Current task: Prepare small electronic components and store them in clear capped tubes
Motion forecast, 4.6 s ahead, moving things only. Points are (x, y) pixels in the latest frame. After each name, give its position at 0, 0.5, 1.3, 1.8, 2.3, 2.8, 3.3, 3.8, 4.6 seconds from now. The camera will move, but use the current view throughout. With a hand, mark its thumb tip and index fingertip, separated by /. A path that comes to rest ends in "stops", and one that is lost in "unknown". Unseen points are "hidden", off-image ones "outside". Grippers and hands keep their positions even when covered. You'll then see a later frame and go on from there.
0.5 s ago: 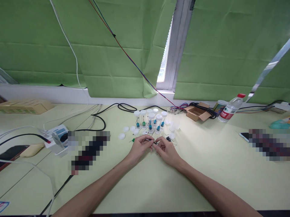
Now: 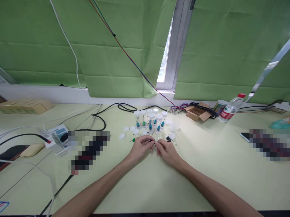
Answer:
right hand: (156, 142)/(157, 151) (155, 144)/(157, 148) (156, 143)/(157, 150) (155, 145)/(156, 145) (156, 142)/(158, 152) (155, 146)/(155, 147) (156, 144)/(157, 152) (155, 145)/(154, 145) (156, 142)/(157, 152)

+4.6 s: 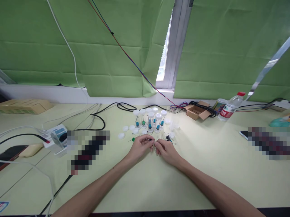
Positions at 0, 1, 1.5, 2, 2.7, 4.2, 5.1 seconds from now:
right hand: (156, 141)/(156, 151) (156, 141)/(156, 152) (155, 142)/(156, 151) (155, 142)/(156, 151) (156, 141)/(159, 152) (156, 141)/(158, 151) (155, 143)/(155, 145)

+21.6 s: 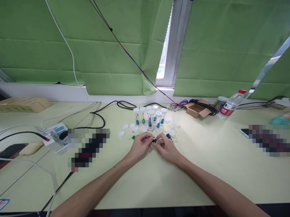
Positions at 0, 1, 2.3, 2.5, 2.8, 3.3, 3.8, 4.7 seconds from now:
left hand: (155, 137)/(155, 140) (155, 138)/(155, 140) (152, 139)/(156, 139) (153, 141)/(157, 143) (153, 142)/(157, 144) (151, 139)/(153, 138) (148, 135)/(150, 135) (148, 135)/(150, 135)
right hand: (154, 144)/(156, 142) (155, 143)/(156, 145) (157, 140)/(157, 145) (158, 139)/(158, 144) (159, 139)/(158, 143) (160, 138)/(159, 139) (169, 130)/(171, 125) (172, 127)/(181, 123)

